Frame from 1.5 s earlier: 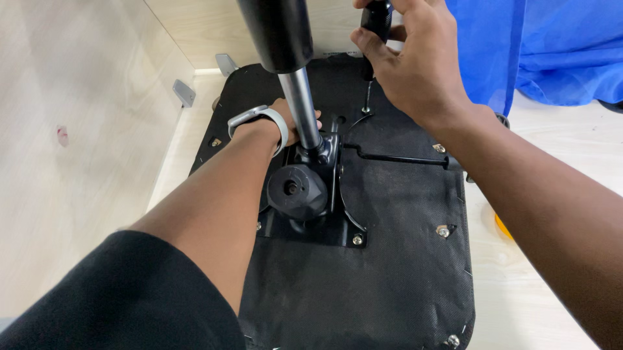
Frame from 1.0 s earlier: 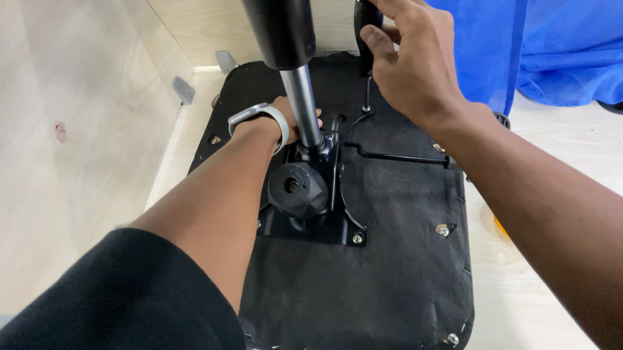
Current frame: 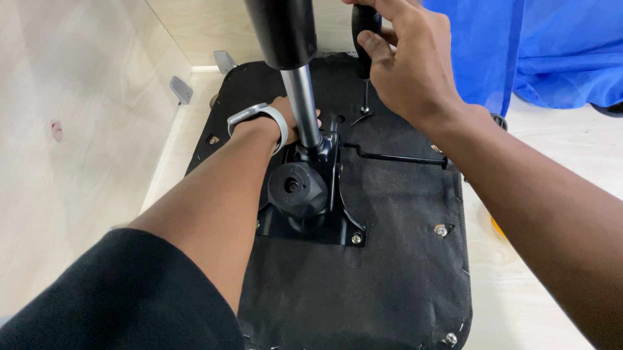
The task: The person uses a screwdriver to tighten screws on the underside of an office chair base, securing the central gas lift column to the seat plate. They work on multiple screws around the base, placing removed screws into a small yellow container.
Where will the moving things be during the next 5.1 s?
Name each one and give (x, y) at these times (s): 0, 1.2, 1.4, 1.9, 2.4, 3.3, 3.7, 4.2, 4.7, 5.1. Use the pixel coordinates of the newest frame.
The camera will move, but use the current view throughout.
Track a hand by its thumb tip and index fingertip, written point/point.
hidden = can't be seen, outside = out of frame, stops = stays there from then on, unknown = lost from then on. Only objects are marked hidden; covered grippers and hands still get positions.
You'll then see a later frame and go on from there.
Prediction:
right hand: (366, 30)/outside (371, 31)/outside (375, 31)/outside (357, 36)/(363, 9) (380, 31)/(380, 10) (373, 32)/outside (364, 31)/(375, 7) (369, 31)/(366, 12) (363, 30)/outside (371, 37)/(380, 19)

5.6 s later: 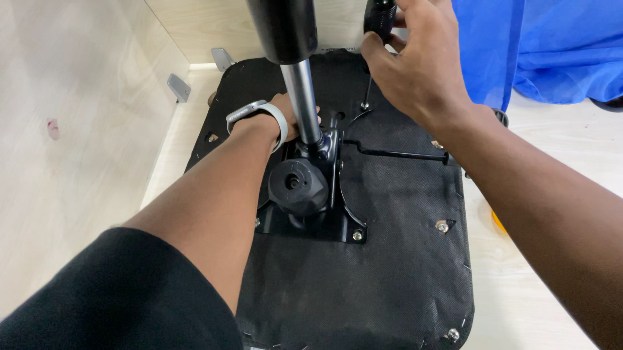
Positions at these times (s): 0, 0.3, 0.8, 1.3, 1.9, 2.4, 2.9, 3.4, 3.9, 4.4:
left hand: (316, 116)/(311, 119) (314, 119)/(312, 118) (316, 123)/(314, 116) (314, 122)/(313, 117) (314, 121)/(313, 117) (314, 125)/(313, 119) (313, 123)/(311, 116) (317, 124)/(313, 114) (320, 127)/(311, 114) (318, 129)/(309, 115)
right hand: (369, 35)/outside (354, 34)/(361, 14) (375, 31)/outside (359, 24)/outside (385, 37)/outside (359, 36)/(358, 2) (374, 30)/outside (363, 29)/outside (376, 28)/outside (357, 29)/outside

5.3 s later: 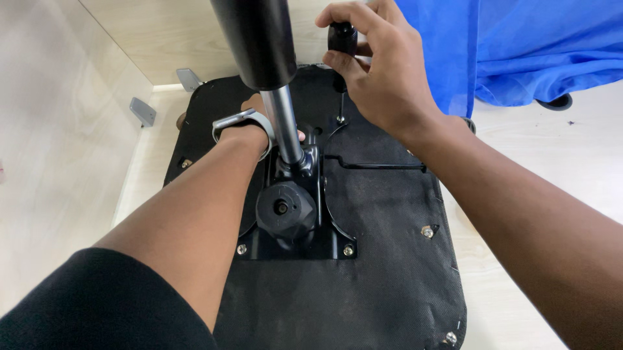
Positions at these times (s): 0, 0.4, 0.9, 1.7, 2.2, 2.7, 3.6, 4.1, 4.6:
black-handled screwdriver: (341, 67) (339, 64) (342, 65) (343, 57) stops
right hand: (326, 53)/(323, 23) (339, 46)/(319, 5) (327, 51)/(324, 15) (348, 46)/(341, 3) (343, 34)/(335, 9) (334, 42)/(333, 6) (347, 38)/(341, 2) (335, 34)/(330, 6) (351, 26)/outside

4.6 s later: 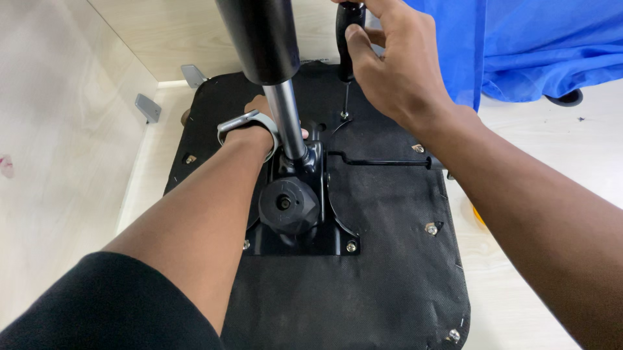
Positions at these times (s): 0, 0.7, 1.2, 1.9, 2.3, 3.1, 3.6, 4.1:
left hand: (304, 135)/(285, 124) (303, 138)/(283, 123) (304, 139)/(283, 124) (300, 136)/(286, 129) (297, 124)/(288, 125) (295, 111)/(293, 119) (299, 112)/(294, 117) (303, 134)/(291, 128)
right hand: (354, 22)/outside (350, 36)/outside (336, 38)/(340, 2) (358, 30)/outside (344, 32)/(342, 1) (340, 32)/(352, 7) (342, 26)/(347, 1) (348, 26)/outside

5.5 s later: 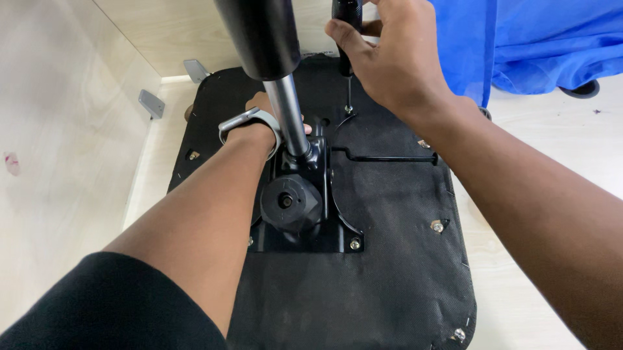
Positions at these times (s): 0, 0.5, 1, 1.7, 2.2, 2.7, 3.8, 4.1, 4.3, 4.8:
right hand: (332, 21)/outside (357, 28)/(351, 5) (341, 24)/outside (339, 28)/(349, 6) (352, 21)/outside (336, 25)/outside (346, 22)/(349, 5) (345, 26)/(343, 7) (349, 21)/outside (335, 32)/outside

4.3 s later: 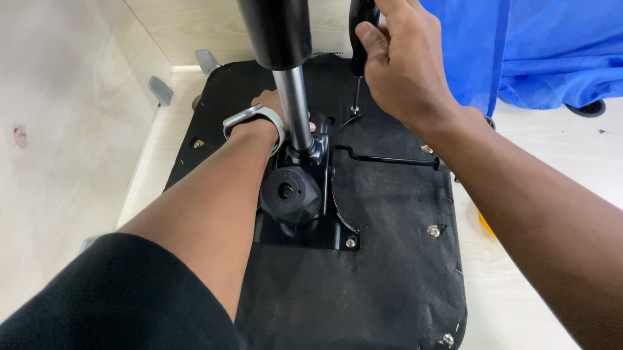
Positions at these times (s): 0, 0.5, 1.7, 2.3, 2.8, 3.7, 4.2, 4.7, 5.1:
right hand: (361, 20)/outside (346, 30)/outside (360, 19)/outside (345, 21)/outside (359, 21)/outside (363, 22)/outside (368, 20)/outside (357, 29)/outside (371, 27)/outside

